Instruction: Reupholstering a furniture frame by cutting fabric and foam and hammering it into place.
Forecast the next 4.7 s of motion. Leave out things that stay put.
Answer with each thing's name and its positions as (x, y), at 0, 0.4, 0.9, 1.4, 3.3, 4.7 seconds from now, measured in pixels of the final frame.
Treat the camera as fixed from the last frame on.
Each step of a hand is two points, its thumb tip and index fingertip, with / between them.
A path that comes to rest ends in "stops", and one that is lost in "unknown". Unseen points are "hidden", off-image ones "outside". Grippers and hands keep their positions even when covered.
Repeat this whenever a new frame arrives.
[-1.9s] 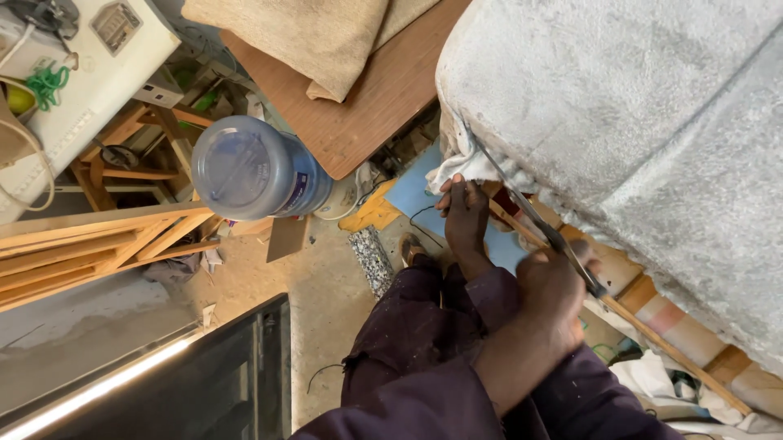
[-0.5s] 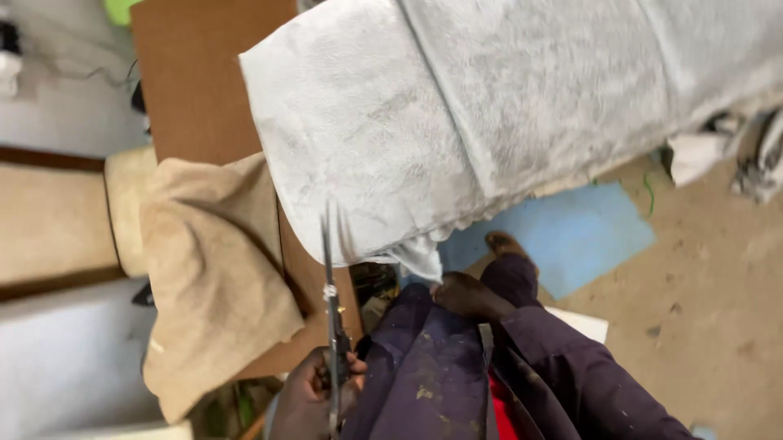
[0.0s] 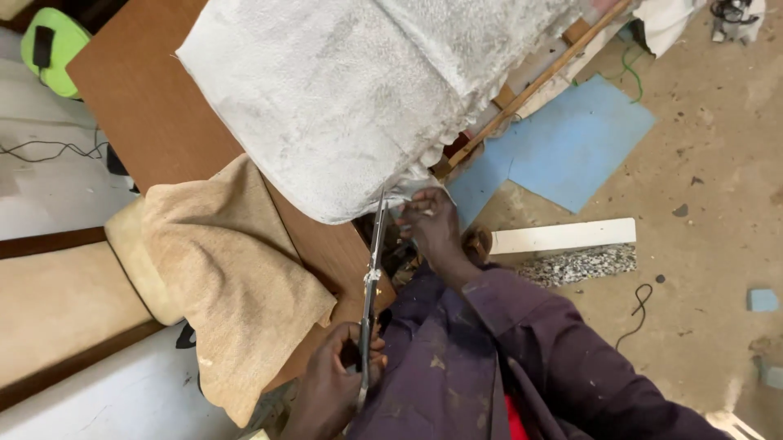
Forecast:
large black-handled scissors: (372, 281) (331, 323) (332, 319) (320, 322) (308, 285) (307, 257)
strip of white-grey upholstery fabric: (418, 189) (419, 192) (425, 193) (421, 194) (408, 218) (437, 214)
left hand: (389, 359)/(381, 347) (388, 391)/(381, 380) (393, 393)/(394, 374) (381, 383)/(383, 364) (254, 353)/(275, 350) (269, 292)/(278, 313)
right hand: (401, 208)/(411, 202) (385, 207)/(375, 206) (381, 204)/(382, 204) (384, 206)/(382, 206) (384, 245)/(381, 262) (396, 247)/(382, 273)

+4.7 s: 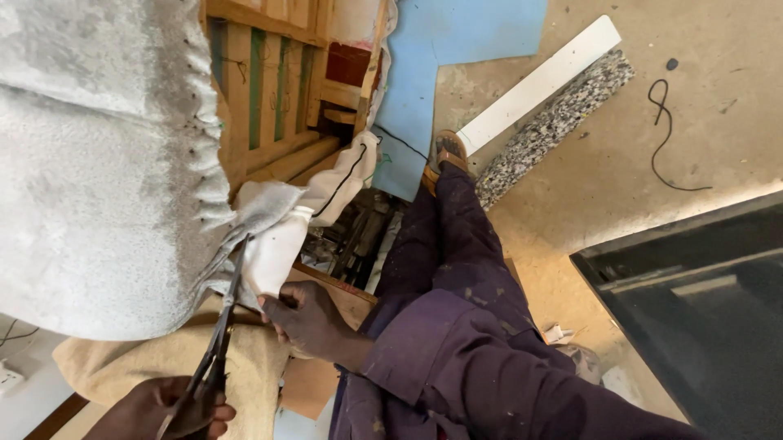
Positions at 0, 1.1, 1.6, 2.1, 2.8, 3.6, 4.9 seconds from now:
large black-handled scissors: (224, 325) (221, 326) (215, 311) (213, 309) (241, 313) (223, 330) (216, 314)
strip of white-grey upholstery fabric: (294, 222) (296, 236) (299, 229) (305, 223) (306, 230) (304, 219) (315, 222)
left hand: (200, 386)/(222, 399) (196, 391)/(219, 400) (207, 373)/(215, 375) (201, 375)/(202, 374) (242, 380)/(241, 378) (219, 397)/(226, 388) (200, 378)/(208, 389)
right hand: (256, 298)/(268, 327) (271, 333)/(294, 361) (286, 325)/(313, 348) (292, 334)/(313, 355) (346, 335)/(376, 341) (294, 229)/(285, 225) (291, 239)/(293, 252)

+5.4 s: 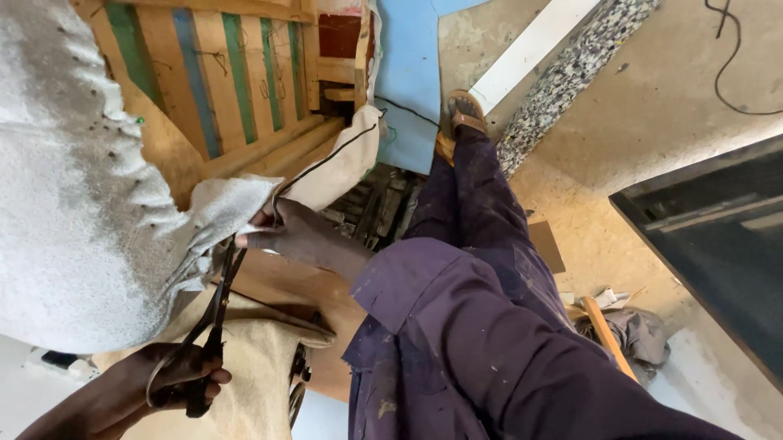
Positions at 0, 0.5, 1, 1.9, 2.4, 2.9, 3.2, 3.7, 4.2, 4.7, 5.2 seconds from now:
large black-handled scissors: (219, 303) (218, 307) (223, 314) (205, 310) (226, 288) (241, 283) (240, 277) (249, 278) (251, 283) (256, 280) (258, 266)
strip of white-grey upholstery fabric: (318, 186) (312, 191) (310, 176) (308, 176) (306, 205) (315, 202) (313, 196) (314, 194) (315, 199) (327, 209) (318, 209)
left hand: (215, 361)/(225, 375) (218, 371)/(225, 380) (219, 374)/(229, 376) (199, 379)/(195, 384) (219, 344)/(233, 353) (237, 331)/(246, 327) (244, 335)/(246, 335) (251, 330)/(252, 326) (251, 336)/(251, 339) (254, 312)/(250, 328) (253, 303)/(270, 306)
right hand: (250, 236)/(259, 225) (294, 251)/(314, 233) (282, 209)/(300, 214) (287, 219)/(291, 219) (315, 239)/(308, 238) (299, 236)/(314, 232) (282, 246)/(282, 237) (275, 252)/(277, 229) (283, 260)/(291, 254) (326, 262)/(327, 265) (319, 270)/(309, 261)

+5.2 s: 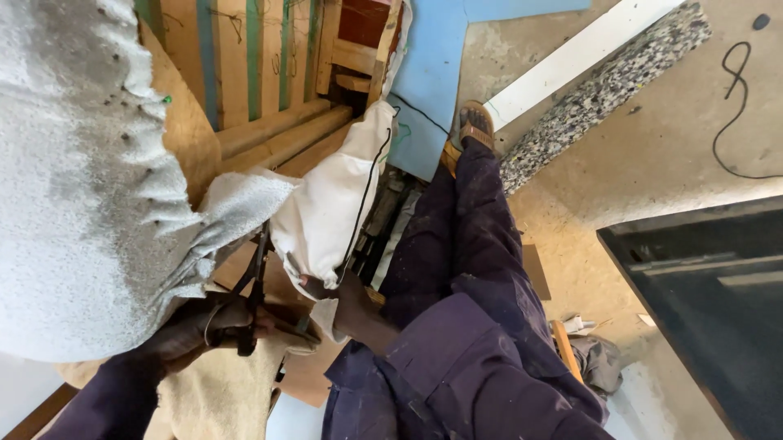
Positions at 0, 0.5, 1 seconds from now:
right hand: (318, 275)/(308, 264) (344, 288)/(347, 291) (342, 294)/(356, 288)

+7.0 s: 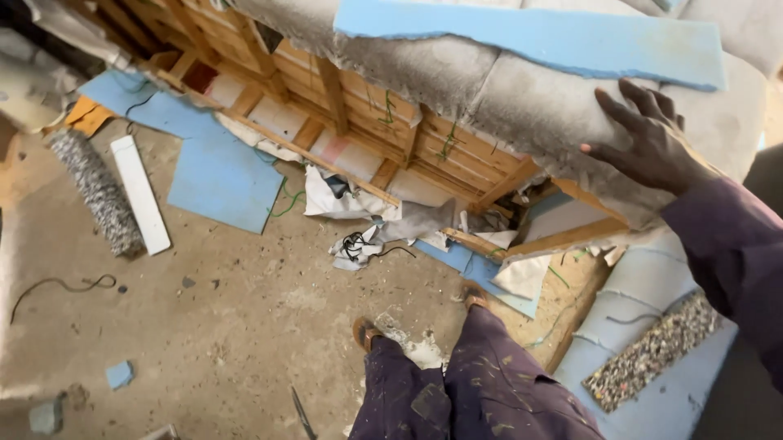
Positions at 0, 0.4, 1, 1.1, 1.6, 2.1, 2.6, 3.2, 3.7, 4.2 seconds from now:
large black-handled scissors: hidden hidden (515, 299) (511, 300) (596, 220) (709, 119) (692, 148) (706, 62) stops
claw hammer with black grip: hidden hidden hidden hidden hidden outside outside (495, 184) (619, 228) (600, 239)
right hand: (586, 151)/(599, 94) (661, 140)/(661, 100) (715, 217)/(745, 192) (700, 238)/(742, 207) (683, 232)/(620, 199) (718, 120)/(700, 122) (728, 146)/(721, 115) (699, 85)/(693, 57) (652, 157)/(632, 115) (602, 171)/(602, 90)

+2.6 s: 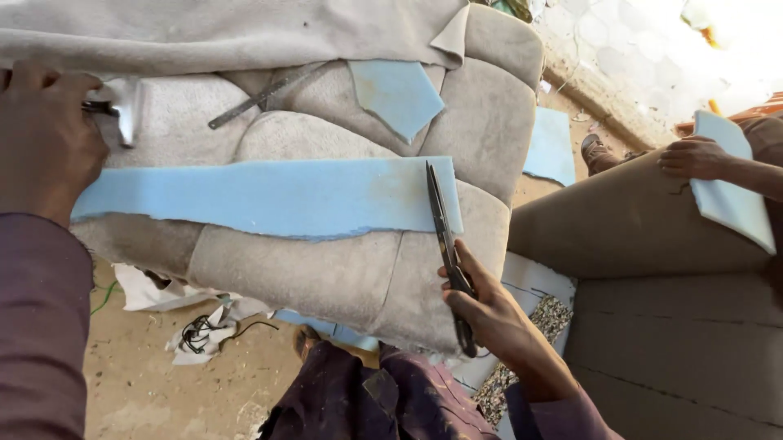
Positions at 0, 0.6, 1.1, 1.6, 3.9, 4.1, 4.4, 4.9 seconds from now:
large black-handled scissors: (450, 259) (426, 200) stops
claw hammer with black grip: (88, 106) (203, 383) (358, 398) (337, 417) hidden outside outside (383, 406)
left hand: (93, 102)/(92, 77) (227, 382)/(231, 373) (380, 381)/(352, 364) (364, 384)/(333, 373) unknown
right hand: (452, 289)/(460, 237) (395, 257)/(390, 221) (387, 306)/(356, 270) (356, 311)/(327, 241) (352, 315)/(328, 244) (357, 327)/(334, 258) (361, 324)/(336, 266) (360, 319)/(338, 262)

